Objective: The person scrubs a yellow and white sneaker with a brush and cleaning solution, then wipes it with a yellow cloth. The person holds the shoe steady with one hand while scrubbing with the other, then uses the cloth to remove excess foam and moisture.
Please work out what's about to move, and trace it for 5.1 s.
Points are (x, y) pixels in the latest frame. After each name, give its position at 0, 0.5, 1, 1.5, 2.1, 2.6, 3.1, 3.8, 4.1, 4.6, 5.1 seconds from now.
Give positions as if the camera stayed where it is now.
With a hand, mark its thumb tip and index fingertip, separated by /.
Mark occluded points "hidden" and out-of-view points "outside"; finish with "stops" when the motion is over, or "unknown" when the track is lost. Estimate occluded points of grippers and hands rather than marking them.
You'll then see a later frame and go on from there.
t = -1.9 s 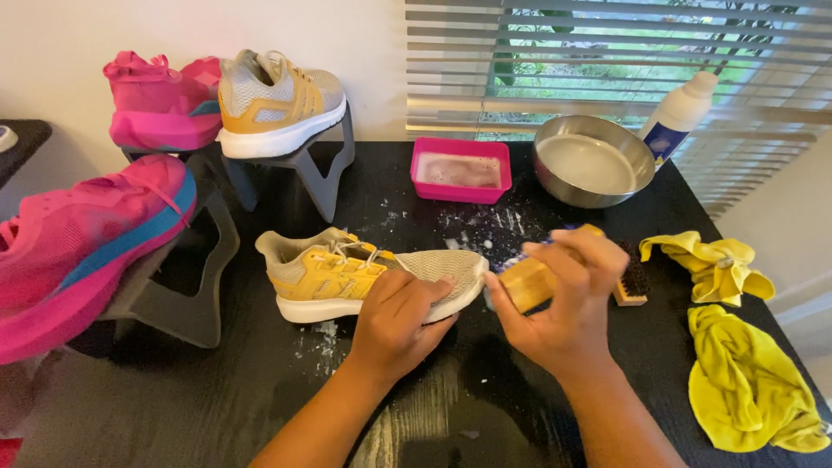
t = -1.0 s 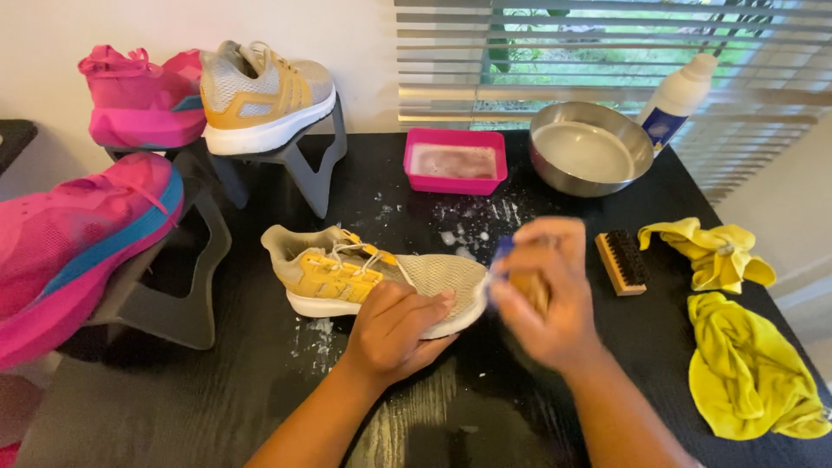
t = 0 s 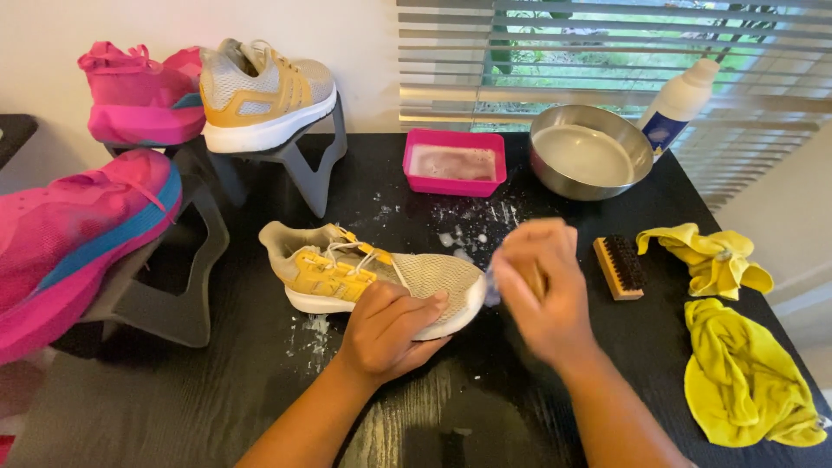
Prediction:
wooden brush with blue bristles: (519, 277) (512, 274) (495, 262) (511, 280) (499, 301) (518, 270) (531, 271) (521, 282) (522, 289) (510, 260) (547, 238)
left hand: (451, 334)/(437, 307) (448, 342)/(438, 307) (455, 326)/(443, 308) (455, 322)/(446, 296) (449, 317)/(444, 286) (446, 301)/(440, 280) (455, 321)/(444, 304) (467, 330)/(457, 307) (469, 325)/(459, 304) (460, 325)/(442, 304) (463, 328)/(447, 310)
right hand: (500, 268)/(501, 265) (547, 261)/(523, 255) (492, 249)/(481, 256) (507, 314)/(491, 299) (440, 341)/(469, 309) (476, 274)/(500, 247) (508, 290)/(542, 252) (495, 307)/(492, 267) (480, 319)/(483, 290) (515, 254)/(501, 249) (549, 238)/(552, 228)

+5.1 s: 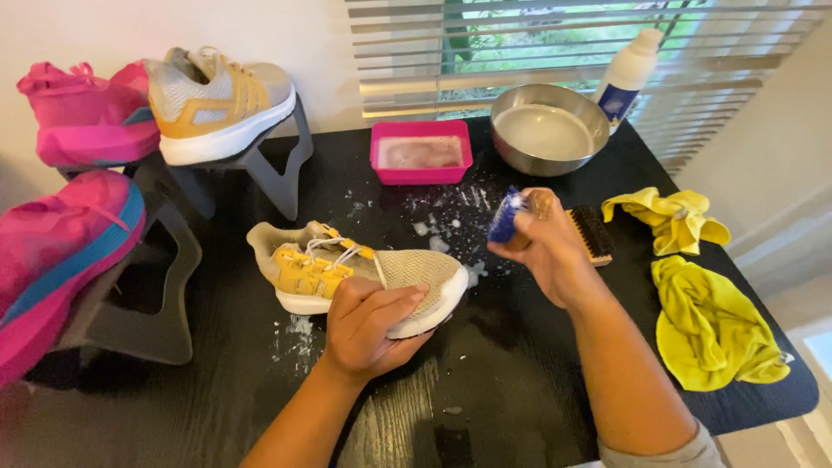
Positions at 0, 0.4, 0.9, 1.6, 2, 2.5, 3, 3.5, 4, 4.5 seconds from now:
yellow and white sneaker: (356, 277) (362, 278) (371, 273) (373, 276) (350, 265) (348, 267) (357, 258) (375, 267) (356, 260) (369, 267)
wooden brush with blue bristles: (512, 217) (554, 272) (616, 323) (607, 322) stops
yellow cloth: (673, 217) (673, 217) (673, 217) (653, 220) (627, 192) (482, 253) (480, 305) (519, 270) (445, 305) (574, 237)
left hand: (437, 312)/(418, 296) (442, 325)/(428, 298) (448, 322)/(419, 294) (451, 324)/(427, 298) (433, 302)/(394, 288) (443, 313)/(397, 293) (418, 295)/(416, 285) (426, 308)/(421, 276) (408, 270)/(404, 262) (421, 282)/(415, 271)
right hand: (512, 217)/(516, 207) (536, 299)/(552, 259) (590, 335)/(627, 296) (684, 247)/(677, 208) (630, 172)/(645, 139) (480, 252)/(430, 229) (477, 325)/(464, 251) (476, 270)/(483, 256) (436, 301)/(424, 267) (577, 204)/(569, 200)

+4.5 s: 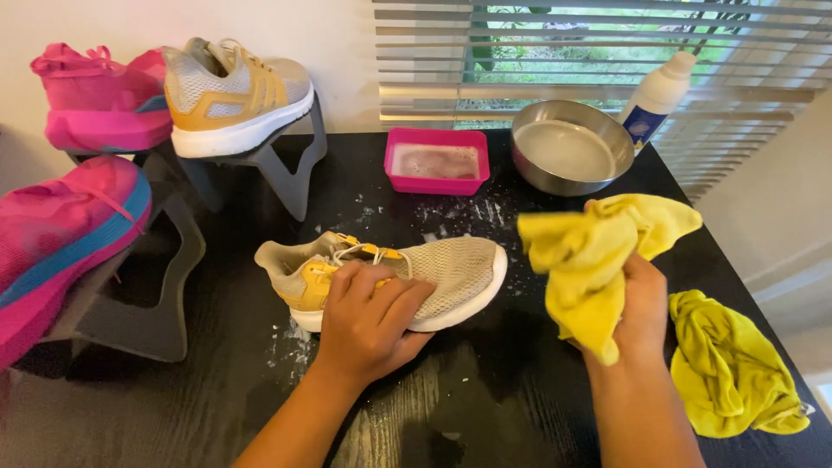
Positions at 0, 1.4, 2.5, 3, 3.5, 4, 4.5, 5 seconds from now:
yellow and white sneaker: (381, 278) (399, 305) (415, 309) (407, 296) (392, 277) (378, 289) (392, 290) (407, 291)
yellow cloth: (595, 260) (606, 282) (544, 275) (512, 280) (469, 334) (480, 330) (587, 313) (542, 278)
left hand: (435, 298)/(429, 286) (408, 372)/(420, 318) (422, 333)/(424, 325) (417, 329)/(425, 311) (436, 320)/(416, 305) (439, 340)/(413, 312) (428, 327)/(432, 299) (441, 366)/(410, 304)
right hand: (602, 226)/(593, 221) (631, 269)/(618, 250) (627, 256)/(579, 235) (521, 283)/(493, 252) (486, 339)/(461, 312) (505, 325)/(470, 305) (571, 288)/(554, 259) (523, 261)/(525, 219)

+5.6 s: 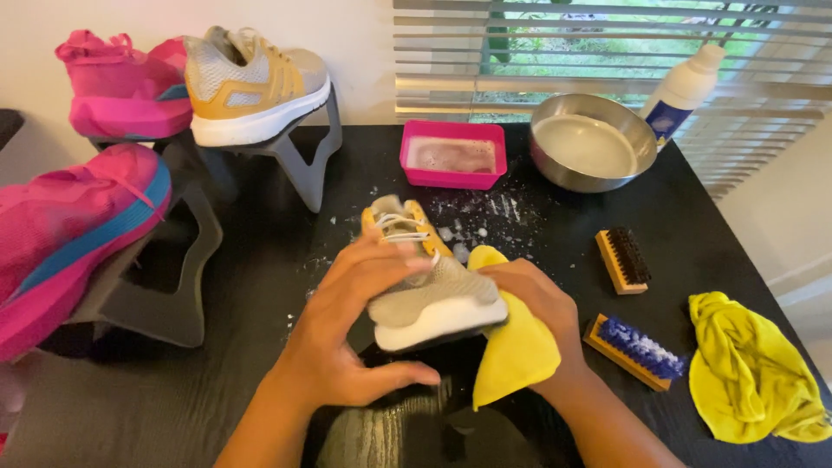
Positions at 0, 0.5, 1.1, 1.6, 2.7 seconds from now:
yellow and white sneaker: (424, 276) (401, 268) (396, 266) (408, 268) (401, 278)
wooden brush with blue bristles: (633, 352) (633, 352) (633, 352) (633, 352) (661, 105)
yellow cloth: (511, 331) (456, 320) (703, 248) (723, 246) (675, 234)
left hand: (440, 383)/(420, 270) (389, 370)/(396, 302) (372, 358)/(369, 315) (377, 358)/(378, 317) (351, 400)/(379, 332)
right hand: (488, 329)/(477, 285) (439, 317)/(427, 296) (678, 214)/(712, 194) (718, 282)/(749, 238) (653, 106)/(650, 99)

